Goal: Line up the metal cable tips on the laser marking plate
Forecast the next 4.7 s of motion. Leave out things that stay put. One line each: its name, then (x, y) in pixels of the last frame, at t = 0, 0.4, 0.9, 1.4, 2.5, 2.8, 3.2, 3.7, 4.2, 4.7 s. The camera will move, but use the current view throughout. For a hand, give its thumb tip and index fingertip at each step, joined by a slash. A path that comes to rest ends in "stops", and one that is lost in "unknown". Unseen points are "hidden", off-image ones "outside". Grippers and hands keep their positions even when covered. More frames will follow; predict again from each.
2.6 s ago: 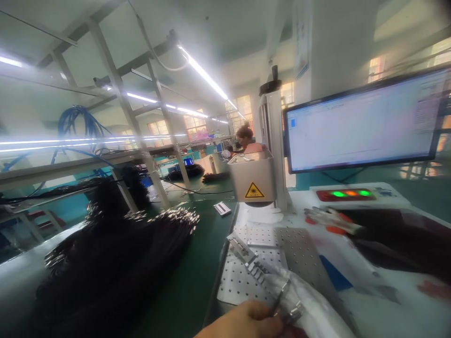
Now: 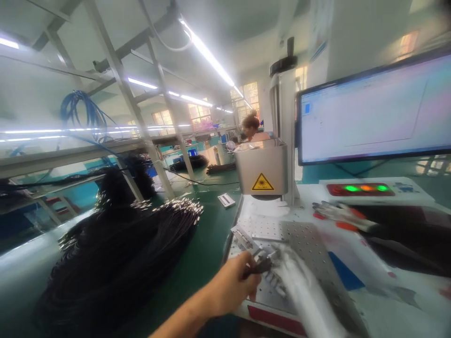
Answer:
bunch of black cables with metal tips: (259, 267) (262, 275) (263, 273) (269, 277) (269, 277) (270, 276) (256, 267) (263, 270) (267, 274) (264, 275)
left hand: (258, 282)/(256, 278) (267, 285)/(256, 287) (259, 289)/(258, 284) (267, 290)/(263, 295) (269, 293)/(262, 297) (271, 293)/(264, 296) (259, 276)/(259, 286) (260, 282)/(258, 286) (264, 287)/(261, 289) (263, 284)/(259, 290)
right hand: (278, 264)/(275, 260) (284, 293)/(288, 282) (283, 292)/(287, 283) (281, 297)/(286, 291) (284, 295)/(280, 287) (284, 292)/(279, 288) (284, 293)/(279, 287) (284, 292)/(279, 286) (282, 291)/(276, 281) (283, 293)/(271, 284)

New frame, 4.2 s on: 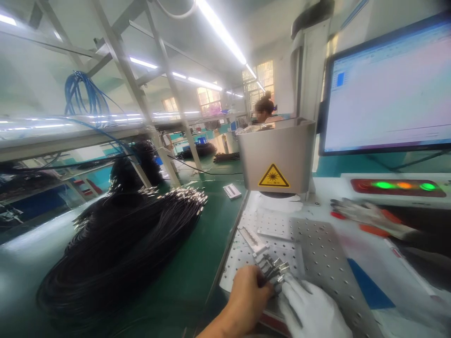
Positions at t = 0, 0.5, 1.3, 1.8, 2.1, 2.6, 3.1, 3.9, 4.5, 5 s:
bunch of black cables with metal tips: (272, 275) (269, 277) (268, 270) (269, 274) (267, 272) (265, 273) (266, 278) (262, 274) (262, 276) (258, 284)
left hand: (268, 290)/(264, 291) (267, 286)/(262, 294) (264, 280)/(263, 284) (264, 285)/(261, 286) (262, 276)/(257, 286) (258, 278)/(255, 278) (258, 280)/(255, 281) (253, 274)/(251, 271) (252, 277)/(250, 279) (255, 281)/(252, 283)
right hand: (288, 297)/(281, 284) (289, 299)/(276, 287) (289, 296)/(276, 283) (288, 295)/(273, 276) (288, 295)/(271, 278) (285, 294)/(270, 277) (286, 296)/(270, 274) (286, 302)/(264, 272) (286, 298)/(266, 274) (280, 283)/(265, 270)

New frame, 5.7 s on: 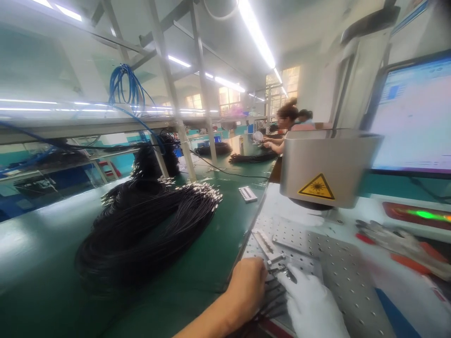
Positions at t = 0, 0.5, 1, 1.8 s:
bunch of black cables with metal tips: (271, 287) (274, 290) (281, 294) (288, 286)
left hand: (261, 274)/(264, 283) (266, 276)/(275, 284) (266, 279)/(272, 284) (296, 327)/(304, 299)
right hand: (298, 294)/(278, 274) (295, 290)/(277, 271) (302, 274)/(288, 260) (310, 266)/(294, 262)

